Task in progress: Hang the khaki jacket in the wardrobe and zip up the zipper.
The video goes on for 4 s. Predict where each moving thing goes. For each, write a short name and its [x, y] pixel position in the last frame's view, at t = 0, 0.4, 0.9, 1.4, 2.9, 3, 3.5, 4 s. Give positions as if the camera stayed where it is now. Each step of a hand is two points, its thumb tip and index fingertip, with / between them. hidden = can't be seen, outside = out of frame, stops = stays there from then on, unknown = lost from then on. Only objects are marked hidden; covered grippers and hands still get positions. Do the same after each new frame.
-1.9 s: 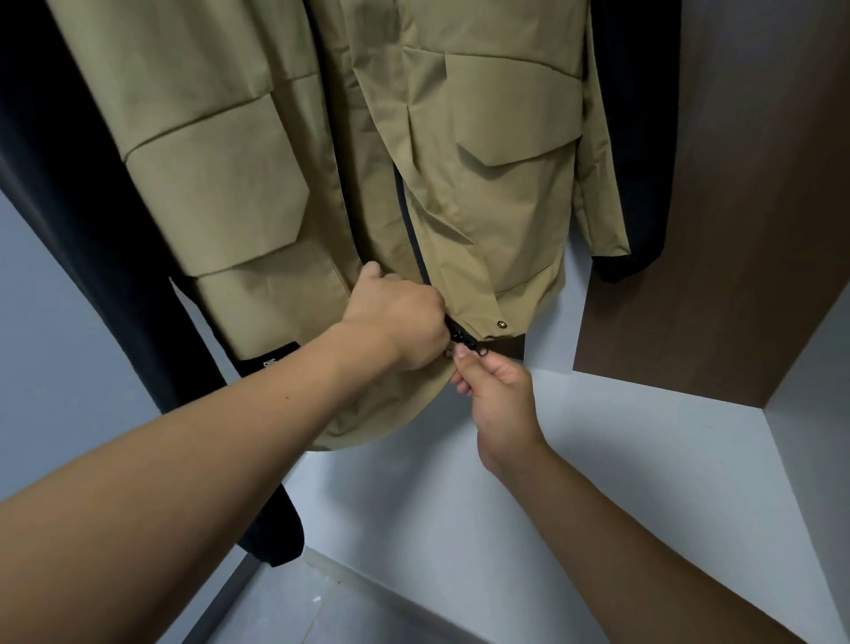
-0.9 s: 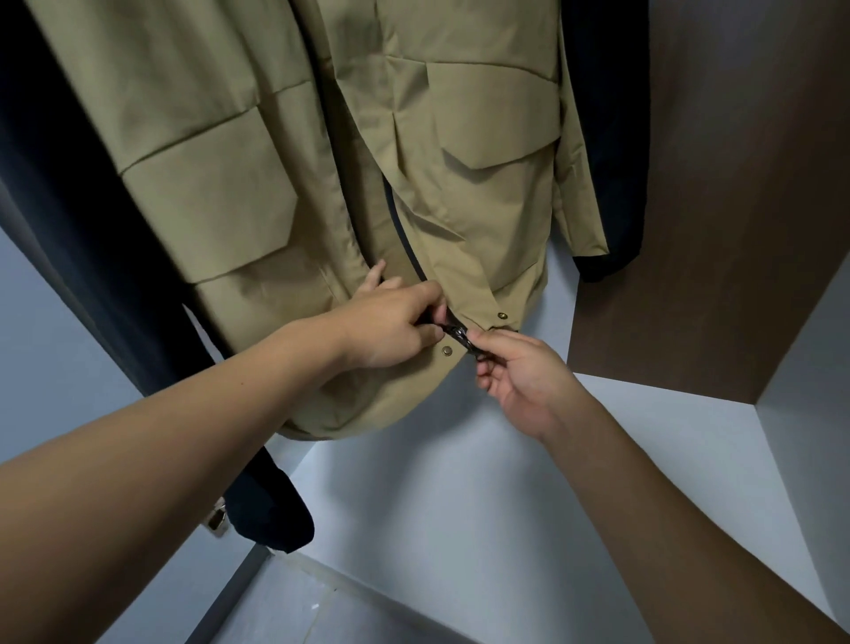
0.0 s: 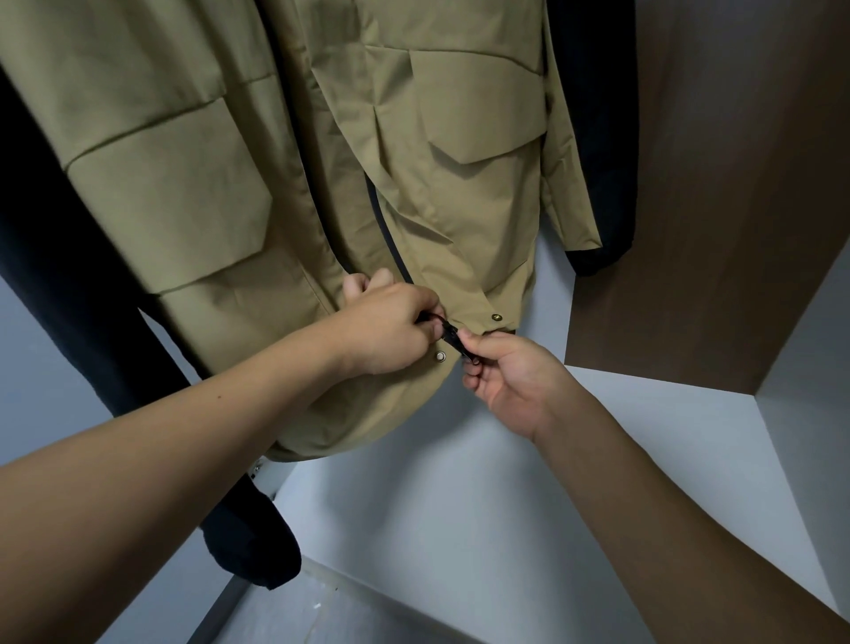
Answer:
khaki jacket with black sleeves: [319, 120] [316, 124] [312, 119] [318, 115] [319, 119] [319, 120] [316, 111] [323, 65]
left hand: [440, 311]/[444, 317] [444, 321]/[441, 322] [441, 329]/[434, 319] [432, 336]/[412, 335] [406, 336]/[411, 328] [385, 321]/[396, 312] [407, 303]/[405, 308] [347, 238]/[364, 225]
right hand: [451, 335]/[465, 339] [452, 335]/[465, 346] [454, 336]/[468, 351] [450, 334]/[462, 347] [433, 353]/[433, 369] [445, 345]/[440, 358] [419, 346]/[464, 307] [427, 341]/[432, 348]

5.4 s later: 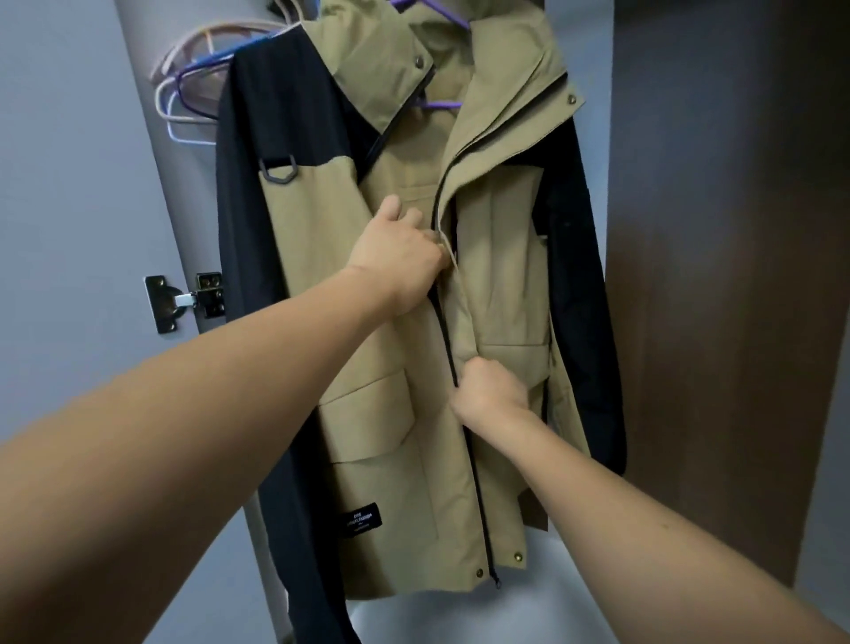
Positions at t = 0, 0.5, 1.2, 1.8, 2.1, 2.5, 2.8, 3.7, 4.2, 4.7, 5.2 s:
khaki jacket with black sleeves: [432, 319] [431, 312] [441, 290] [435, 278] [436, 264] [418, 247] [410, 259] [426, 235] [421, 237] stops
left hand: [426, 257]/[431, 260] [425, 201]/[436, 211] [429, 90]/[439, 90] outside outside outside outside outside outside/[413, 0] [438, 2]/[418, 4] outside
right hand: [461, 385]/[462, 382] [459, 320]/[458, 317] [456, 242]/[461, 238] [473, 220]/[464, 224] [433, 73]/[451, 74] outside [450, 14]/[456, 23] outside [428, 2]/outside [429, 7]/[438, 14] [437, 8]/[441, 11]

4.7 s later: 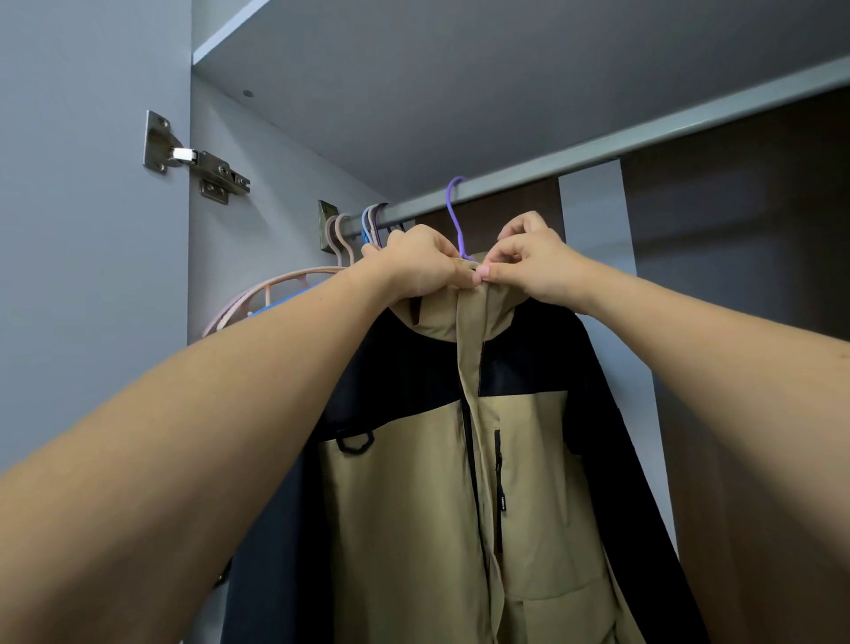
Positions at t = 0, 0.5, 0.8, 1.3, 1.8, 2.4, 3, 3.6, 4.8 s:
khaki jacket with black sleeves: [462, 505] [466, 506] [465, 505] [459, 490] [467, 578] [463, 628] [457, 604] [469, 619] [458, 555]
left hand: [485, 273]/[465, 272] [476, 264]/[469, 270] [473, 262]/[470, 259] [522, 590]/[528, 516] outside outside outside outside outside
right hand: [474, 271]/[483, 278] [481, 270]/[485, 272] [483, 271]/[483, 266] [563, 561]/[591, 519] outside outside outside outside outside

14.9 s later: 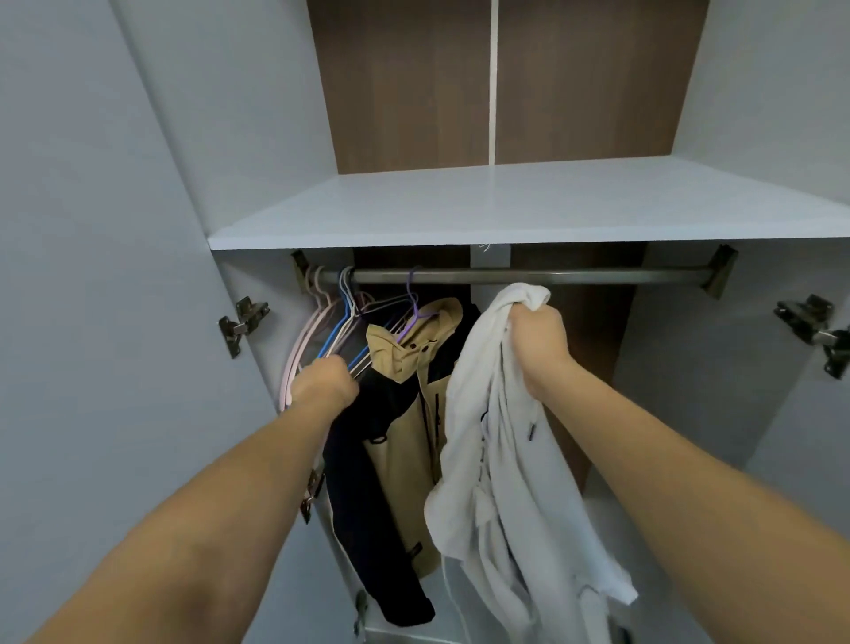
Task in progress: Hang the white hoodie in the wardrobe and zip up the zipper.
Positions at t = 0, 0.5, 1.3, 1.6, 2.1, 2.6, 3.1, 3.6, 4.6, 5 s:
white hoodie with red stripes: [511, 478] [465, 428] [474, 445] [482, 455] [470, 521] [475, 612] [487, 566] [563, 474] [544, 617] [518, 540]
dark purple wire hanger: hidden hidden [347, 332] [361, 334] [304, 444] [380, 528] [422, 412] [490, 281] [561, 425] [542, 365]
left hand: [343, 384]/[337, 381] [334, 357]/[337, 345] [336, 321]/[337, 327] [332, 363]/[336, 364] [246, 451]/[253, 458] [278, 545]/[307, 549] [350, 439]/[372, 492] [453, 531]/[381, 510] [376, 364]/[378, 377] [466, 363]/[494, 345]
right hand: [517, 311]/[508, 318] [502, 293]/[494, 299] [489, 298]/[488, 307] [490, 310]/[492, 317] [496, 345]/[504, 351] [467, 367]/[463, 371] [493, 318]/[508, 242] [546, 217]/[592, 219] [602, 381]/[658, 397] [576, 311]/[570, 306]

